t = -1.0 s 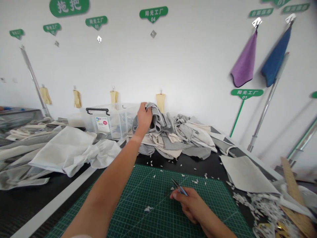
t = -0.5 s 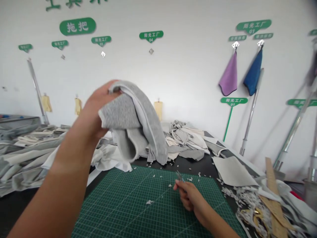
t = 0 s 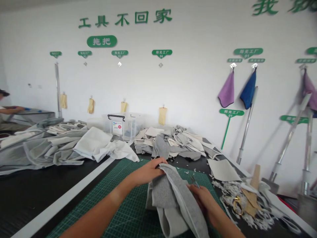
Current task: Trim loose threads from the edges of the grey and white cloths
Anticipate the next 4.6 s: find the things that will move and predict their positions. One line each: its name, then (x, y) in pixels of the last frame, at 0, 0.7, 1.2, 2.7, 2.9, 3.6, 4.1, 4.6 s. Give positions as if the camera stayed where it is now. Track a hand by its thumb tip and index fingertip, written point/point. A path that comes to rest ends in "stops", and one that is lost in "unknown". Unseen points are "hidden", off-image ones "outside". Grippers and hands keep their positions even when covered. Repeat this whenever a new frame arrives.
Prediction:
blue thread snips: (195, 182) (194, 187) (193, 192) hidden (176, 183) (176, 197) (199, 189) (185, 199)
grey and white cloth: (162, 202) (150, 213) (153, 211) (151, 185) (158, 190) (154, 207) (161, 220) (158, 213)
folded grey cloth: (186, 198) (176, 214) (178, 215) hidden (178, 166) stops
left hand: (165, 171)/(168, 169) (147, 184)/(151, 174) (145, 180)/(152, 168) (135, 173)/(140, 169) (147, 174)/(151, 172) (159, 190)/(159, 198) (156, 180)/(156, 195) (154, 150)/(156, 146)
right hand: (189, 184)/(195, 193) (183, 192)/(184, 194) (188, 191)/(185, 194) unknown

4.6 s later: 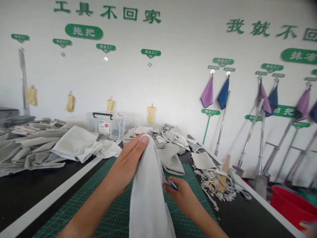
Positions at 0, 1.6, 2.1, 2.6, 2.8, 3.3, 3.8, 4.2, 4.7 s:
blue thread snips: (171, 184) hidden hidden (230, 144) (195, 171) (170, 168) (157, 173) (157, 173) hidden
grey and white cloth: (149, 195) (165, 178) (161, 125) (172, 198) (161, 208) (156, 217) (149, 221) (150, 219) (150, 233)
left hand: (146, 141)/(147, 139) (160, 112)/(162, 120) (119, 75)/(129, 82) (148, 132)/(151, 135) (149, 159)/(148, 164) (146, 174)/(145, 174) (150, 172)/(149, 177) (150, 170)/(152, 173) (150, 169)/(152, 171)
right hand: (165, 184)/(170, 192) (182, 163)/(190, 169) unknown

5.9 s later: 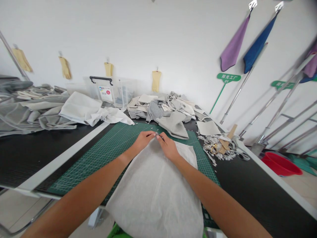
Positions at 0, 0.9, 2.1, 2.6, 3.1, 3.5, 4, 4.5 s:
blue thread snips: hidden (160, 138) hidden (187, 141) (184, 141) (182, 142) (183, 142) hidden
grey and white cloth: (158, 188) (158, 190) (153, 179) (152, 182) (154, 185) stops
left hand: (156, 134)/(159, 137) (156, 135)/(158, 137) (135, 132)/(137, 132) (171, 138)/(170, 135) (174, 142)/(175, 139) (176, 143)/(177, 144) (177, 140)/(177, 140) (177, 138)/(178, 140)

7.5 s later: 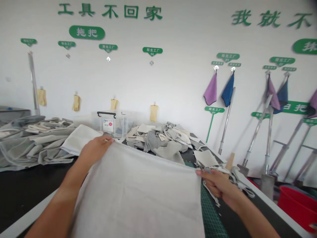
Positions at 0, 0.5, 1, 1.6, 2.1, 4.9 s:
blue thread snips: (207, 171) (189, 178) (190, 181) hidden hidden (214, 173)
grey and white cloth: (144, 195) (150, 204) (137, 204) (141, 208) (141, 213) (171, 208)
left hand: (114, 142)/(113, 143) (172, 170)/(171, 168) (182, 180)/(182, 179) (182, 178)/(183, 179) (181, 176)/(182, 178) (136, 156)/(137, 161)
right hand: (198, 171)/(213, 181) (182, 178)/(187, 184) (183, 180)/(186, 185) (187, 176)/(188, 185) (186, 179)/(189, 188) (206, 171)/(215, 179)

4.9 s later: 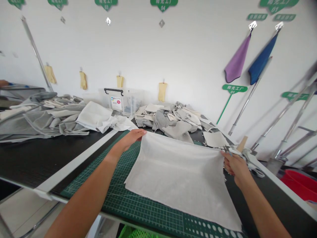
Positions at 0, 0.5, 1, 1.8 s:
blue thread snips: (228, 153) (229, 150) (229, 148) (260, 124)
grey and white cloth: (181, 178) (180, 177) (174, 166) (185, 144)
left hand: (147, 132)/(148, 137) (146, 137)/(145, 139) (146, 131)/(146, 131) (158, 111)/(162, 115)

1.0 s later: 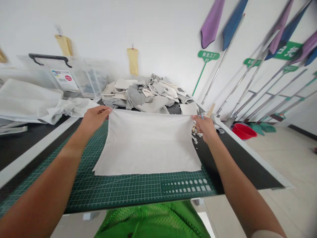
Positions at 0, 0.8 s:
blue thread snips: (201, 115) (236, 76)
grey and white cloth: (150, 143) (145, 117)
left hand: (111, 111)/(112, 111) (76, 61)/(98, 74)
right hand: (192, 117)/(195, 119) (217, 82)/(230, 98)

